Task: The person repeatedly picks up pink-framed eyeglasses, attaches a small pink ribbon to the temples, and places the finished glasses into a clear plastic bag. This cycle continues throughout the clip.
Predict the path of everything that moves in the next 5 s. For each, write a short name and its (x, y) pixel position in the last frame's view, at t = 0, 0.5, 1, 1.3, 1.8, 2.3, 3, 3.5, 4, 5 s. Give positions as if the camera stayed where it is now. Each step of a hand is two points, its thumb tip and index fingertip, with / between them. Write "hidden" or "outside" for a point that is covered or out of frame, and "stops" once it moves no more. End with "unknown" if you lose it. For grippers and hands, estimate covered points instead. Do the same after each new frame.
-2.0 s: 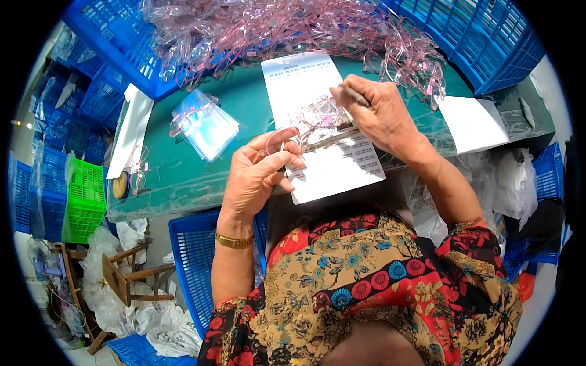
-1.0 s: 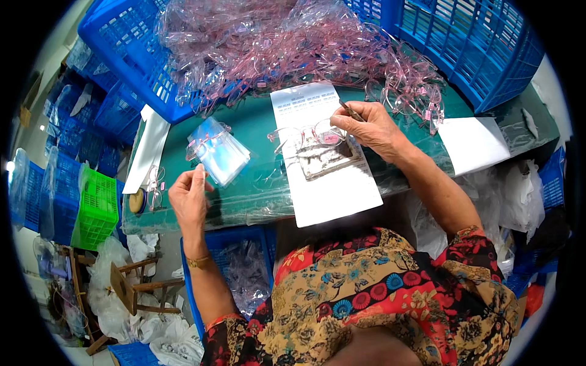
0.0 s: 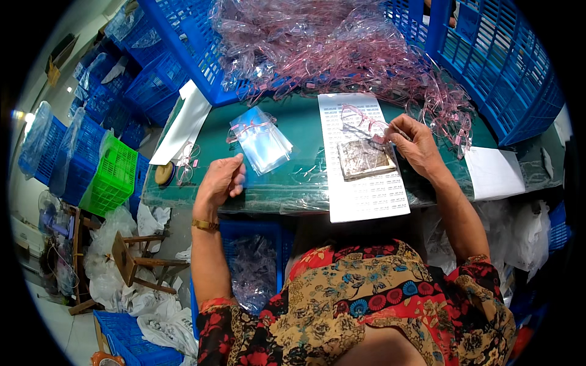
pink-framed eyeglasses: (364, 124) (368, 132) (350, 180) (345, 173) (356, 164) (354, 156) (345, 159) (348, 156) (321, 172) hidden
clear plastic bag: (245, 160) (239, 165) (296, 150) (301, 135) (319, 132) (328, 129) (331, 145) (348, 153) (329, 183) hidden
small metal blade tool: (399, 133) (402, 132) (399, 203) (389, 193) (403, 186) (402, 189) (391, 198) (392, 203) (389, 208) (354, 219)
left hand: (242, 152)/(241, 171) (233, 157)/(240, 173) (271, 146)/(284, 145) (298, 150)/(313, 153) (332, 157)/(347, 161) (357, 163)/(368, 152) (357, 162)/(369, 157) (378, 182)/(386, 178) (283, 144)/(295, 138) outside
right hand: (389, 134)/(389, 134) (394, 135)/(393, 140) (387, 209)/(386, 195) (377, 199)/(377, 184) (380, 184)/(388, 150) (380, 186)/(390, 150) (375, 195)/(384, 155) (379, 195)/(379, 160) (369, 202)/(355, 197) (342, 226)/(321, 224)

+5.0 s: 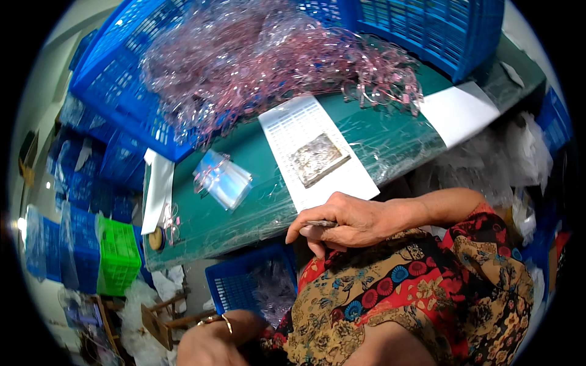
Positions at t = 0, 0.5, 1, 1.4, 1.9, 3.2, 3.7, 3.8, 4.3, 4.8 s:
small metal blade tool: (320, 223) hidden hidden hidden hidden (306, 172) stops
left hand: outside outside (202, 160)/(212, 159) (187, 156)/(183, 142) (201, 144)/(196, 141) (269, 175)/(288, 179) (271, 175)/(290, 178) (270, 176)/(290, 179) (272, 179)/(288, 178) (281, 188)/(290, 180)
right hand: (311, 234)/(291, 239) (298, 107)/(310, 114) (299, 108)/(312, 103) (293, 115)/(307, 106) (292, 114)/(306, 108) (294, 184)/(312, 170) (291, 186)/(312, 174) (293, 187)/(311, 174) (291, 182)/(309, 168) (293, 182)/(309, 168)

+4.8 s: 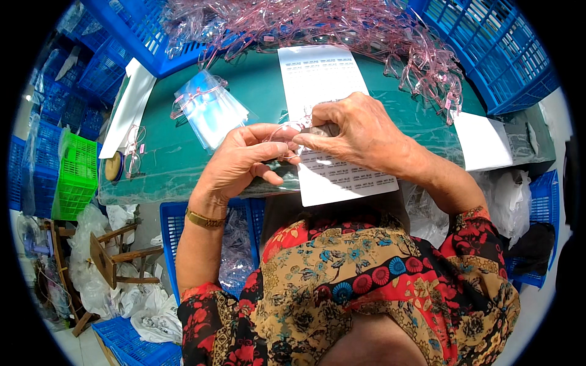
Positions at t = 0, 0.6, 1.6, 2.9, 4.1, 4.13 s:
pink-framed eyeglasses: (297, 133) (298, 132) (298, 136) (305, 111) (316, 116) (317, 118)
clear plastic bag: hidden hidden hidden (196, 119) (221, 120) (222, 120)
small metal blade tool: (320, 131) (320, 131) (347, 100) (355, 88) (390, 133) (391, 139)
left hand: (285, 142)/(294, 135) (278, 132)/(294, 132) (275, 152)/(285, 140) (187, 116)/(190, 133) (207, 126)/(228, 122) (207, 126)/(228, 121)
right hand: (303, 140)/(323, 128) (303, 140)/(323, 129) (328, 110)/(326, 108) (334, 92)/(328, 98) (360, 132)/(362, 119) (361, 137)/(363, 123)

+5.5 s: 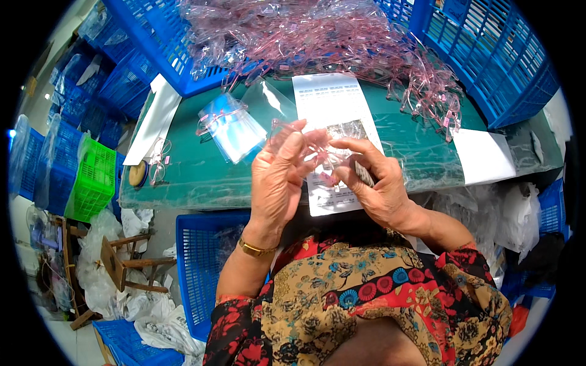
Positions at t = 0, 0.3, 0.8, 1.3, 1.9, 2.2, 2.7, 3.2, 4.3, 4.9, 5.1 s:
pink-framed eyeglasses: (309, 153) (311, 163) (308, 157) (271, 186) hidden hidden hidden hidden hidden hidden hidden
pink-framed eyeglasses: hidden hidden hidden hidden hidden hidden hidden (194, 81) (291, 123) stops
clear plastic bag: (279, 119) (292, 136) (303, 153) (281, 195) hidden hidden hidden hidden hidden hidden hidden
small metal blade tool: (363, 173) (366, 189) (367, 188) (334, 213) hidden hidden hidden hidden hidden (312, 120) (310, 121)
left hand: (294, 135)/(307, 125) (306, 144)/(318, 135) (303, 146)/(314, 131) (237, 140)/(245, 134) (174, 173)/(175, 173) (228, 83)/(217, 87) (217, 71)/(215, 79) (195, 65)/(199, 74) (276, 109)/(295, 120) (277, 113)/(296, 123) (277, 115)/(296, 125)
right hand: (337, 177)/(336, 142) (350, 193)/(345, 151) (356, 185)/(332, 165) (328, 220)/(301, 203) (330, 91)/(340, 106) (322, 85)/(332, 87) (314, 88)/(329, 88) (310, 92)/(327, 89) (287, 132)/(309, 132) (292, 135)/(321, 133) (292, 135)/(321, 133)

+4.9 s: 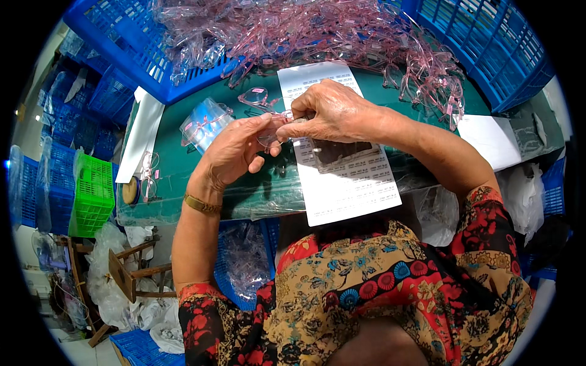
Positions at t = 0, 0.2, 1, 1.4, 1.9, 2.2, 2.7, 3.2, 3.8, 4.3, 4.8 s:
pink-framed eyeglasses: (278, 125) (279, 125) (277, 127) (277, 127) (278, 127) (278, 128) (285, 133) (283, 134) (268, 136) (242, 152) (277, 153)
pink-framed eyeglasses: (259, 100) (259, 100) (259, 100) (259, 100) (259, 100) (259, 100) (259, 100) (261, 109) (255, 86) (260, 72) (245, 97)
small metal blade tool: (304, 116) (302, 118) (305, 117) (304, 117) (303, 119) (301, 118) (293, 98) (287, 88) (278, 75) (290, 55) (314, 109)
left hand: (266, 113)/(288, 121) (266, 115)/(287, 123) (263, 126)/(284, 127) (263, 125)/(285, 127) (267, 128)/(286, 124) (274, 139)/(287, 129) (277, 145)/(284, 142) (277, 158)/(283, 150) (259, 162)/(266, 150) (240, 177)/(243, 166) (263, 168)/(271, 152)
right hand: (284, 135)/(315, 129) (284, 135)/(315, 129) (280, 139)/(313, 132) (278, 139)/(314, 132) (284, 136)/(316, 128) (286, 131)/(315, 121) (282, 114)/(294, 102) (274, 116)/(285, 106) (260, 88)/(277, 94) (277, 63)/(282, 69) (294, 128)/(294, 137)

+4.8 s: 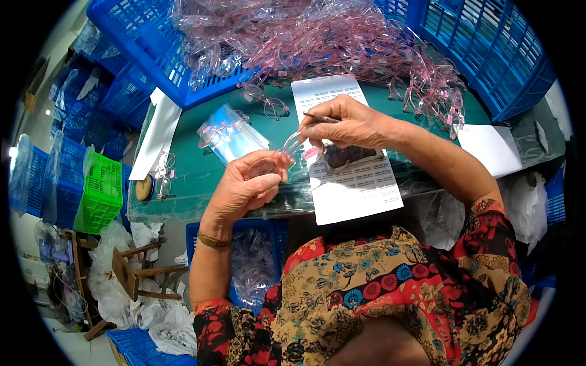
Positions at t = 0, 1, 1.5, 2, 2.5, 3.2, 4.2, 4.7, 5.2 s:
pink-framed eyeglasses: (288, 157) (292, 115) (293, 118) (268, 148) (271, 137) (310, 164) (309, 163) (303, 169) (300, 161)
clear plastic bag: hidden (220, 140) (225, 155) (223, 157) (202, 175) (244, 152) (263, 134) (282, 145) (292, 156)
small metal blade tool: (323, 118) (339, 102) (338, 103) (293, 128) (312, 119) (375, 177) (365, 177) (363, 189) (359, 183)
left hand: (274, 171)/(282, 157) (221, 146)/(215, 163) (213, 149)/(215, 167) (213, 150)/(219, 169) (184, 183)/(198, 191) (240, 158)/(259, 146) (277, 150)/(295, 138) (296, 157)/(314, 153) (326, 174)/(338, 171)
right hand: (305, 135)/(304, 144) (320, 108)/(321, 118) (320, 109)/(321, 118) (284, 139)/(293, 140) (294, 130)/(301, 135) (349, 182)/(349, 168) (339, 177)/(337, 144) (341, 199)/(335, 157) (343, 189)/(334, 151)

